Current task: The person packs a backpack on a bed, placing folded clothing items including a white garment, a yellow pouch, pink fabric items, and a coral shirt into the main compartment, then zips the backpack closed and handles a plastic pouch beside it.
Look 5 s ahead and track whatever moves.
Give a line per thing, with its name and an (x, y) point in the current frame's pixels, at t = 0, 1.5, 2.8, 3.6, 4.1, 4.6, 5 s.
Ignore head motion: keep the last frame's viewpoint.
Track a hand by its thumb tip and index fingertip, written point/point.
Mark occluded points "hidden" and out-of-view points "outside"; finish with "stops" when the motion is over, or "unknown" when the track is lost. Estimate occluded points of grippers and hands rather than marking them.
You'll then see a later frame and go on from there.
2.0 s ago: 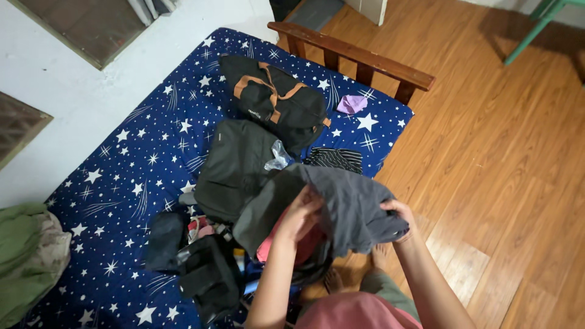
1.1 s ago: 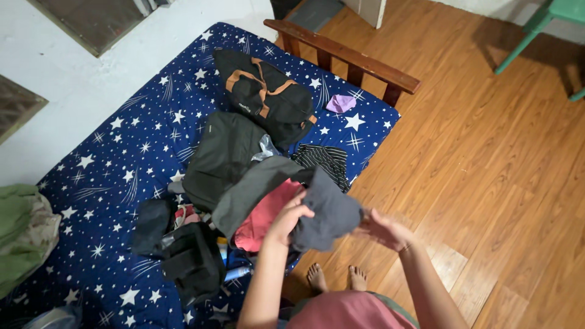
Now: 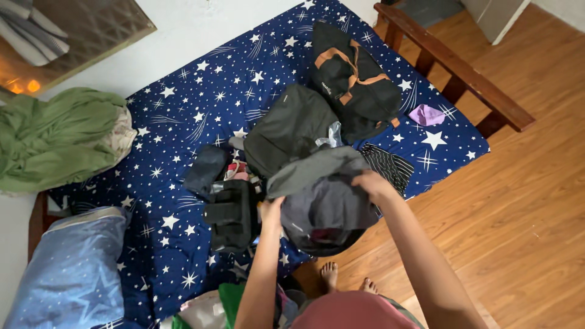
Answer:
dark gray folded garment: (327, 205) (347, 186) hidden hidden hidden hidden hidden
left hand: (283, 195)/(282, 191) (359, 198)/(357, 170) (273, 203)/(272, 199) (304, 253)/(303, 239) (285, 234)/(289, 229) (286, 206)/(276, 182) (290, 184)/(286, 176)
right hand: (354, 182)/(351, 173) (371, 199)/(376, 190) (303, 224)/(289, 192) (304, 227)/(288, 195) (300, 209)/(291, 191) (292, 211)/(289, 194) (299, 214)/(297, 191)

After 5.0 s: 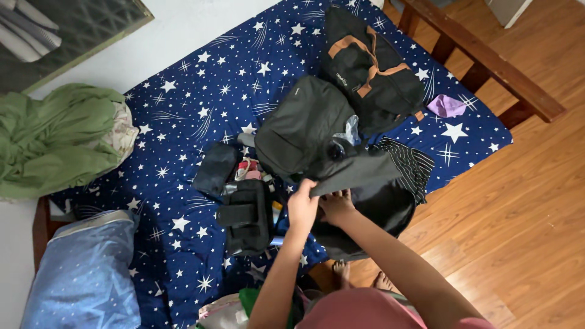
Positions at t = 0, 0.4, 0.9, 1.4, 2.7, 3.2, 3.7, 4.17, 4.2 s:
gray backpack: (364, 201) (358, 199) (354, 199) (353, 198) (346, 208) (338, 201) (340, 211) (324, 217) (324, 217)
left hand: (317, 192)/(313, 184) (326, 201)/(323, 190) (309, 204)/(300, 197) (320, 206)/(310, 200) (393, 214)/(381, 179) (372, 187)/(371, 173) (401, 192)/(397, 190) (434, 183)/(431, 185) (432, 182)/(428, 184)
right hand: (323, 222)/(319, 197) (316, 209)/(314, 191) (312, 226)/(302, 204) (315, 218)/(313, 204) (405, 210)/(426, 195) (400, 197)/(400, 195) (433, 192)/(428, 193) (439, 175)/(435, 174) (437, 175)/(434, 174)

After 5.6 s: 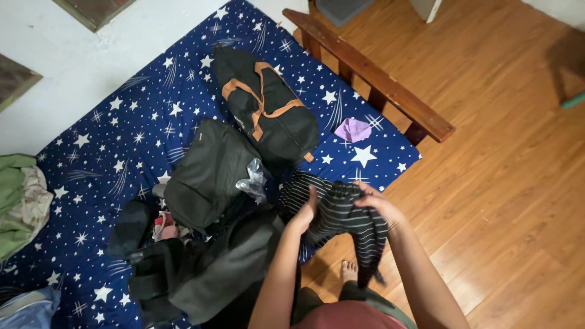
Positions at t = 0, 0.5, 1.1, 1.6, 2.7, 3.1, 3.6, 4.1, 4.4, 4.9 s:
gray backpack: (233, 270) (233, 270) (233, 270) (233, 270) (239, 265) (225, 267) (221, 259) (220, 261) (220, 270) (219, 276)
black pinstriped garment: (349, 219) (345, 228) (364, 240) (354, 261) (239, 283) (235, 273) (236, 263) (230, 252) (238, 257) (239, 267)
left hand: (311, 188)/(334, 201) (321, 214)/(324, 208) (321, 245)/(316, 225) (302, 243)/(307, 240) (196, 271)/(194, 262) (194, 271)/(187, 259) (235, 279)/(232, 252) (236, 267)/(228, 242) (233, 256)/(236, 240) (242, 284)/(232, 249)
right hand: (358, 202)/(347, 187) (385, 222)/(373, 216) (387, 230)/(385, 205) (385, 219)/(374, 218) (253, 252)/(253, 235) (224, 294)/(223, 261) (225, 269)/(222, 238) (277, 259)/(271, 246) (262, 276)/(259, 256) (261, 294)/(263, 259)

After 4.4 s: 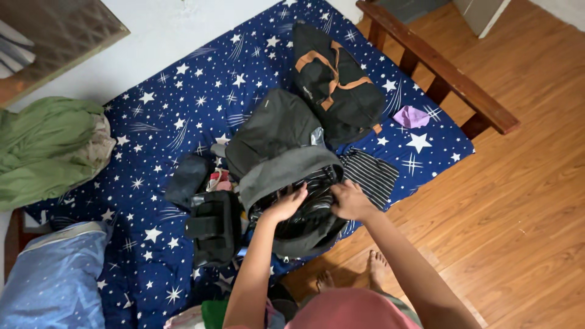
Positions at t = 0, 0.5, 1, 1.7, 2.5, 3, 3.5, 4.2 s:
gray backpack: (292, 201) (292, 205) (296, 206) (293, 208) (378, 188) (486, 113) (512, 70) (494, 86)
black pinstriped garment: (306, 196) (310, 200) (306, 193) (381, 154) (440, 122) (440, 122) (440, 122) (459, 124)
left hand: (305, 190)/(304, 181) (311, 216)/(304, 185) (300, 213)/(301, 194) (272, 218)/(268, 213) (343, 155)/(347, 152) (438, 93)/(440, 91) (475, 55)/(485, 51) (467, 80)/(468, 81)
right hand: (334, 209)/(332, 192) (332, 224)/(334, 196) (324, 200)/(329, 193) (313, 178)/(319, 173) (443, 165)/(438, 168) (560, 116)/(537, 127) (512, 80)/(513, 76) (447, 92)/(461, 71)

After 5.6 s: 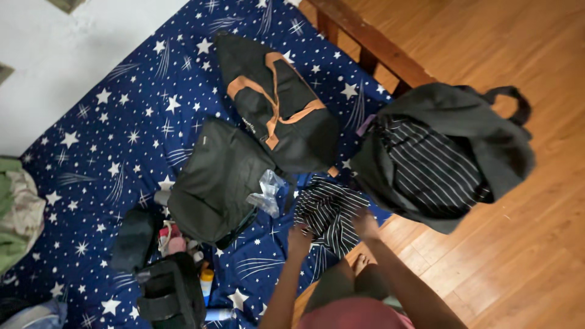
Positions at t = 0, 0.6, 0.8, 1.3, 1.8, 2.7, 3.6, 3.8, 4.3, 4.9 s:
gray backpack: (441, 155) (441, 155) (441, 155) (441, 155) (441, 155) (441, 155) (453, 128) (453, 137) (462, 130) (470, 123)
black pinstriped garment: (331, 215) (328, 217) (335, 220) (352, 231) (342, 256) (415, 169) (424, 141) (440, 150) (430, 146) (450, 148)
left hand: (310, 229)/(305, 222) (345, 264)/(333, 232) (327, 254)/(325, 241) (335, 251)/(334, 228) (341, 243)/(347, 241) (415, 161)/(414, 151) (432, 104)/(428, 87) (431, 104)/(424, 97) (401, 161)/(412, 137) (422, 119)/(435, 112)
right hand: (349, 212)/(356, 203) (344, 227)/(344, 229) (351, 236)/(349, 232) (350, 224)/(344, 226) (387, 261)/(373, 219) (492, 176)/(468, 171) (485, 141)/(505, 114) (425, 141)/(438, 102) (418, 146)/(431, 93) (397, 122)/(394, 107)

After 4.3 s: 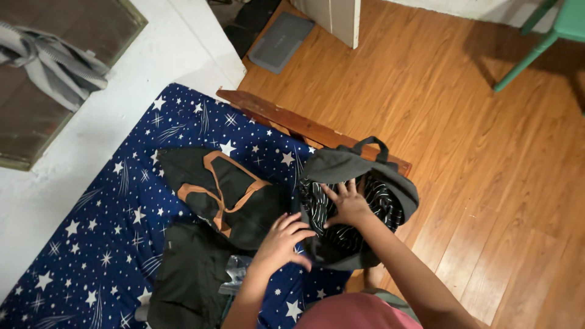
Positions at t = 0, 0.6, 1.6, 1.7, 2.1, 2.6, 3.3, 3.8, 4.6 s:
gray backpack: (356, 207) (359, 200) (348, 202) (349, 200) (343, 197) (340, 198) (343, 201) (351, 208) (355, 205)
black pinstriped garment: (352, 212) (367, 205) (364, 203) (369, 208) (382, 213) (380, 213) (344, 198) stops
left hand: (307, 259)/(309, 234) (309, 220)/(315, 214) (383, 230)/(390, 203) (389, 227)/(389, 205) (381, 224)/(385, 203) (382, 226)/(382, 198) (353, 215)/(346, 200) (287, 192)/(287, 185) (303, 186)/(309, 187)
right hand: (327, 230)/(323, 182) (313, 206)/(308, 192) (410, 204)/(417, 207) (413, 210)/(421, 215) (394, 226)/(391, 221) (393, 220)/(390, 221) (399, 211)/(393, 215) (324, 224)/(334, 201) (306, 204)/(304, 193)

